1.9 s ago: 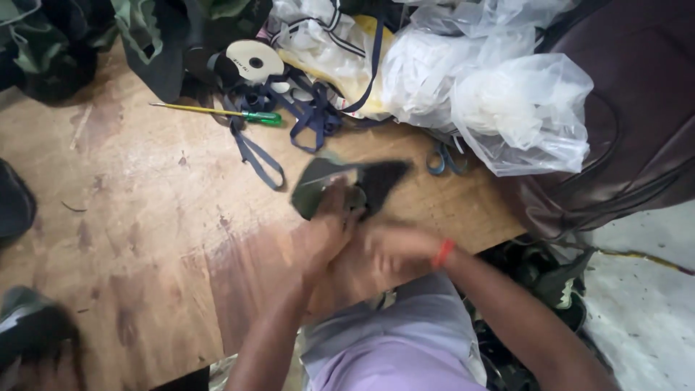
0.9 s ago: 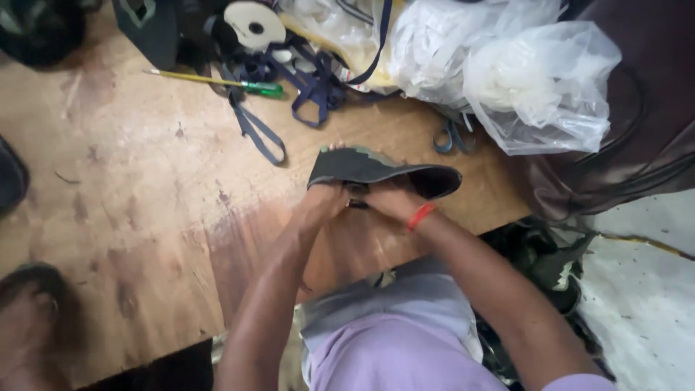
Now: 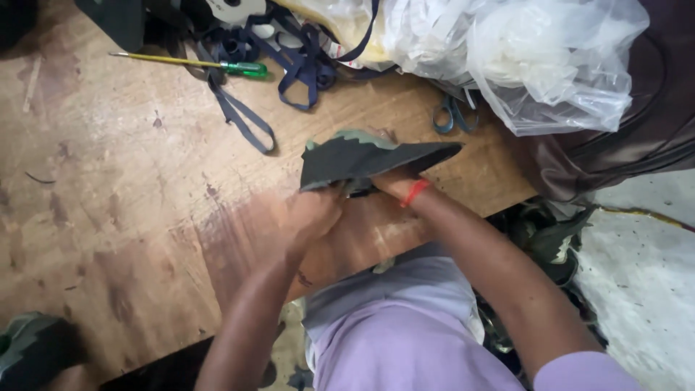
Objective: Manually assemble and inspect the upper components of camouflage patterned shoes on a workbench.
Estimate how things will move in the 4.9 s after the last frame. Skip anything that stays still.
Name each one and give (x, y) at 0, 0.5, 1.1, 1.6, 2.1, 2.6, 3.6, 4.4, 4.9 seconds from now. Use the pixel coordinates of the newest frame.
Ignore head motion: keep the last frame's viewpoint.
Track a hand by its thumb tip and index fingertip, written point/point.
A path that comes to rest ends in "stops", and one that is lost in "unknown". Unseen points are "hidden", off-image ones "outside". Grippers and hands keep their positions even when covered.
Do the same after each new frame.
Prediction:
black and green camouflage shoe upper: (369, 159) (377, 161) (372, 165) (383, 154) (382, 160) (377, 160) hidden hidden hidden
black and green camouflage shoe upper: hidden hidden hidden hidden hidden hidden outside (309, 133) (304, 215)
left hand: (340, 195)/(345, 181) (344, 202)/(350, 189) (374, 216)/(358, 174) (397, 243)/(379, 185) (400, 243)/(364, 239) (396, 250)/(391, 240) outside (311, 208)/(313, 192) (319, 262)/(309, 227)
right hand: (360, 154)/(355, 138) (371, 162)/(368, 148) (372, 191)/(367, 179) (387, 157)/(386, 151) (356, 193)/(348, 183) (368, 204)/(350, 193) (354, 237)/(350, 218) (333, 212)/(323, 189) (328, 219)/(334, 196)

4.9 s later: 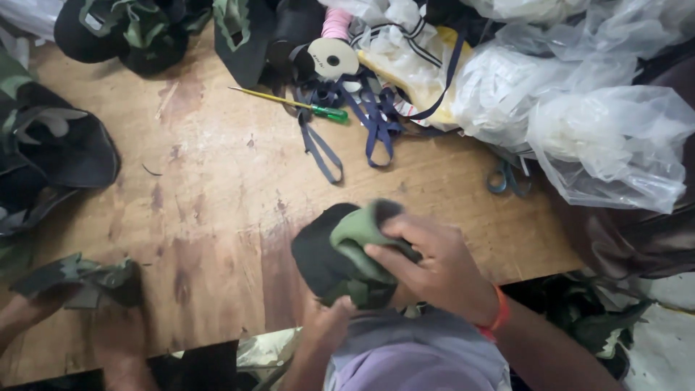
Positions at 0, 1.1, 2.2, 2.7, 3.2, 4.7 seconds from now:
black and green camouflage shoe upper: (350, 252) (353, 242) (416, 91) (420, 98) stops
black and green camouflage shoe upper: hidden hidden outside outside outside (436, 286)
left hand: (355, 299)/(351, 264) (311, 249)/(324, 221) (343, 270)/(345, 270) unknown
right hand: (377, 255)/(385, 237) (421, 309)/(430, 240) (443, 88)/(470, 55) outside outside (451, 260)/(443, 229)

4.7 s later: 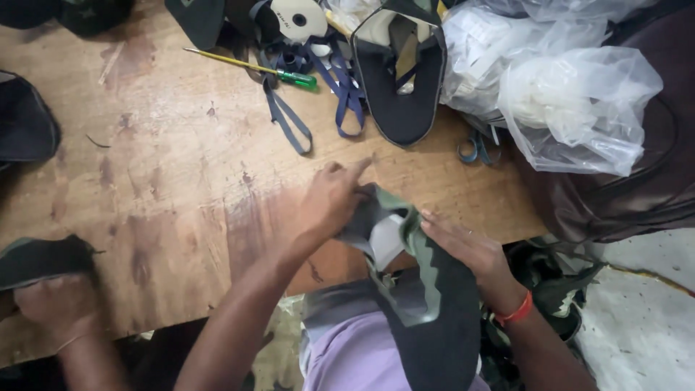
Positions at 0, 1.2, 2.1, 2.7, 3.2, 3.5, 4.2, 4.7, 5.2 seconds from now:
black and green camouflage shoe upper: (418, 285) (360, 173) (394, 174) (395, 178) (395, 186) (394, 193) (392, 166) (397, 176) (402, 178)
left hand: (369, 204)/(373, 167) (366, 212)/(369, 184) (376, 208)/(378, 198) (374, 219)/(376, 207) (370, 218)/(376, 200) (378, 226)/(386, 203) (402, 227)/(393, 208) (414, 233)/(403, 203) (406, 199)/(404, 175)
right hand: (433, 254)/(425, 222) (372, 198)/(362, 183) (403, 192)/(399, 185) (395, 211)/(400, 189) (398, 215)/(404, 197) (406, 218)/(405, 209) (385, 202)/(385, 197) (385, 201)/(383, 206) (398, 189)/(395, 167)

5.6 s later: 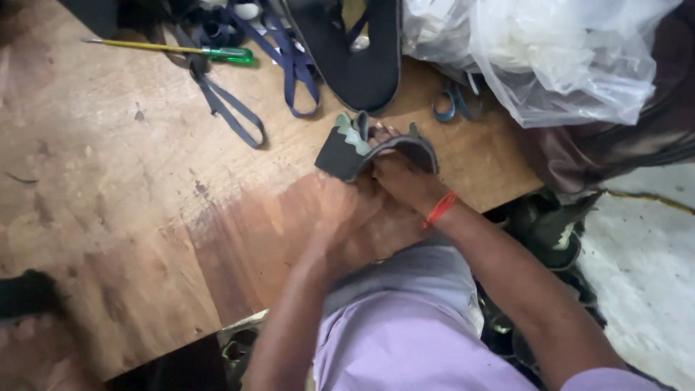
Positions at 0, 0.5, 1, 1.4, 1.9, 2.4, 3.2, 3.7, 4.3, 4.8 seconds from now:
black and green camouflage shoe upper: (371, 150) (365, 136) (347, 120) (357, 127) (360, 128) (365, 115) (361, 135) (368, 131) (370, 149) (369, 142)
left hand: (386, 179)/(375, 161) (371, 184)/(369, 174) (340, 148)/(344, 136) (351, 174)/(354, 165) (369, 175)/(362, 140) (369, 144)/(368, 126) (355, 171)/(362, 145) (362, 179)/(367, 157) (367, 224)/(367, 217) (358, 210)/(362, 191)
right hand: (373, 157)/(363, 136) (368, 164)/(360, 150) (385, 177)/(375, 163) (390, 177)/(386, 170) (390, 169)/(383, 164) (390, 155)/(381, 143) (380, 167)/(371, 152) (397, 171)/(376, 148) (401, 173)/(395, 163) (391, 168)/(386, 160)

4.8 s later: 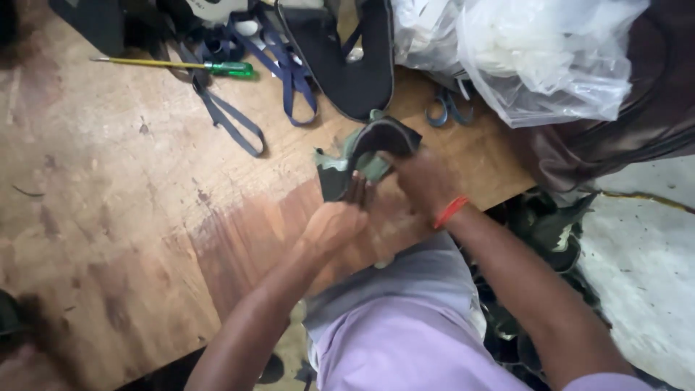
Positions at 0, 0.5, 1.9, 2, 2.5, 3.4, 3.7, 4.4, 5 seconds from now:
black and green camouflage shoe upper: (365, 152) (355, 151) (330, 172) (339, 164) (334, 170) (334, 171) (332, 171) (339, 176) (343, 171)
left hand: (354, 219)/(359, 200) (383, 240)/(380, 239) (343, 176)/(344, 157) (348, 175)/(350, 154) (340, 176)/(340, 155) (336, 172)/(337, 152) (336, 177)/(334, 154) (340, 195)/(340, 174) (367, 217)/(364, 200)
right hand: (387, 178)/(382, 169) (333, 195)/(328, 170) (376, 172)/(368, 164) (380, 167)/(372, 158) (364, 183)/(361, 171) (364, 200)/(362, 182) (352, 228)/(357, 182) (374, 193)/(362, 176) (354, 199)/(341, 185)

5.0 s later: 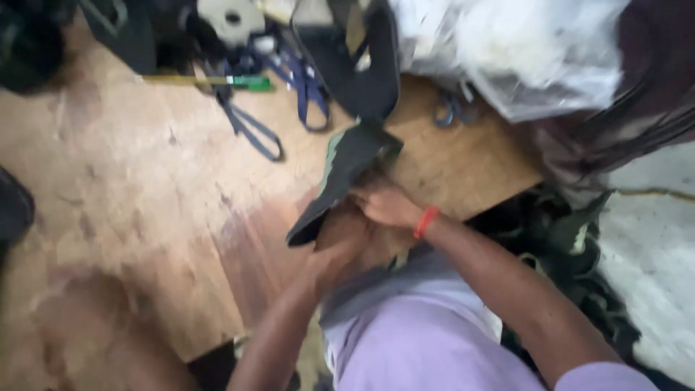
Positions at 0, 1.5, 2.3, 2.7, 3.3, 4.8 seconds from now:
black and green camouflage shoe upper: (347, 176) (367, 165) (370, 155) (368, 158) (368, 162) (366, 175)
left hand: (372, 219)/(370, 204) (337, 186)/(331, 179) (346, 190)/(344, 177) (346, 192)/(344, 179) (346, 203)/(350, 183) (377, 240)/(368, 231)
right hand: (358, 202)/(346, 189) (372, 183)/(352, 165) (365, 157)/(358, 142) (364, 160)/(354, 146) (370, 168)/(362, 154) (347, 201)/(332, 192)

